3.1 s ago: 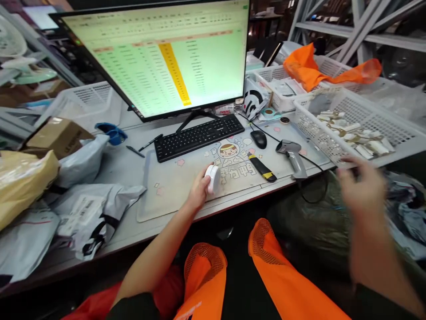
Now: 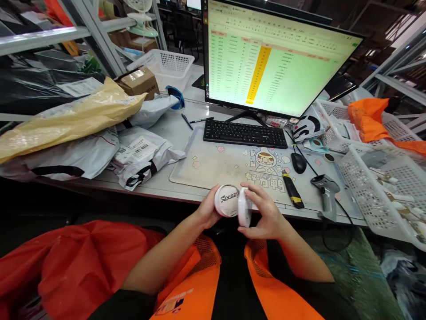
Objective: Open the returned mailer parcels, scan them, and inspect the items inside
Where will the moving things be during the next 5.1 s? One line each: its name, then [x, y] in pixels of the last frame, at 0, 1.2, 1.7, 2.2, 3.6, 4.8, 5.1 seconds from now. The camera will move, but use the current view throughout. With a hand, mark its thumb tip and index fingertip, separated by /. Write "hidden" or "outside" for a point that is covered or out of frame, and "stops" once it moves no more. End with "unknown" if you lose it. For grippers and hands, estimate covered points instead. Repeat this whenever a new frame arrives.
round white powder compact: [232, 203] [241, 218] [238, 202] [241, 208] [240, 210] [262, 227] [256, 208]
pale powder puff: [228, 200] [259, 205] [234, 207] [237, 212] hidden hidden hidden
left hand: [221, 185]/[237, 190] [238, 198]/[252, 208] [225, 192]/[238, 196] [228, 197]/[240, 201] [233, 193]/[243, 196] [258, 246]/[273, 215] [253, 212]/[245, 195]
right hand: [240, 225]/[244, 189] [267, 196]/[264, 198] [239, 235]/[233, 219] [239, 224]/[233, 216] [237, 225]/[247, 198] [267, 202]/[252, 202] [312, 203]/[312, 191]

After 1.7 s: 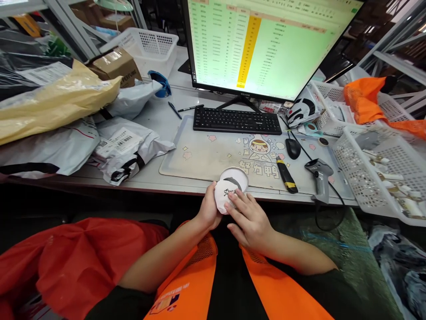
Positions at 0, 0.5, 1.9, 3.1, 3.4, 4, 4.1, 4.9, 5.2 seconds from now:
round white powder compact: [230, 190] [232, 196] [231, 198] [254, 213] [248, 195] [234, 167] [242, 167] [199, 175] [198, 175]
gray barcode scanner: [320, 176] [320, 176] [320, 176] [320, 176] [320, 176] [331, 190] [297, 191] [325, 171] [325, 171]
left hand: [216, 180]/[230, 184] [219, 185]/[232, 189] [224, 181]/[235, 184] [250, 231]/[265, 201] [245, 199]/[237, 183] [236, 172]/[222, 161] [244, 173]/[230, 163] [202, 180]/[189, 170] [201, 180]/[189, 170]
right hand: [231, 223]/[224, 207] [231, 211]/[224, 204] [228, 213]/[237, 185] [260, 189]/[244, 189] [304, 186]/[304, 175] [311, 192]/[311, 186] [290, 202]/[289, 189] [293, 151]/[293, 148] [253, 130]/[259, 125]

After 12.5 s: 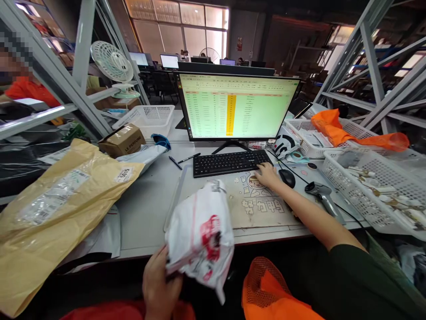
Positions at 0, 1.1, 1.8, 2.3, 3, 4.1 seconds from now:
black and yellow utility knife: hidden [270, 246] [297, 190] [305, 203] stops
white mailer with red and black print: [201, 236] [236, 216] [242, 228] [236, 216] [235, 226] [241, 215]
left hand: [183, 259]/[179, 243] [234, 229]/[234, 234] [237, 241]/[232, 241] [248, 239]/[243, 250] [201, 212]/[198, 218] [230, 244]/[225, 220]
right hand: [257, 171]/[260, 166] [279, 255]/[266, 233] [299, 195]/[306, 194] [245, 242]/[244, 239] [268, 248]/[268, 250] [232, 249]/[224, 233]

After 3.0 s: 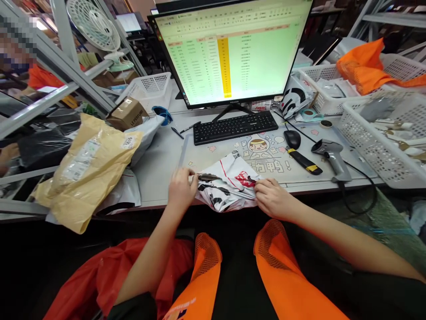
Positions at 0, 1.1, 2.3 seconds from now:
white mailer with red and black print: [226, 182] [234, 174] [234, 167]
left hand: [194, 171]/[192, 176] [225, 198]/[220, 179] [210, 155]/[210, 170]
right hand: [256, 199]/[258, 202] [225, 200]/[217, 189] [241, 170]/[234, 145]

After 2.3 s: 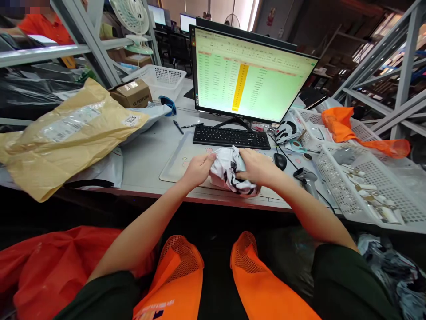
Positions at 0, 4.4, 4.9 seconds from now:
gray barcode scanner: [307, 180] [280, 179] [304, 183]
pale blue product box: hidden [201, 166] [190, 171]
left hand: [214, 155]/[209, 169] [191, 180]/[171, 163] [179, 184]/[160, 171]
right hand: [236, 176]/[235, 153] [275, 196]/[271, 183] [296, 187]/[297, 188]

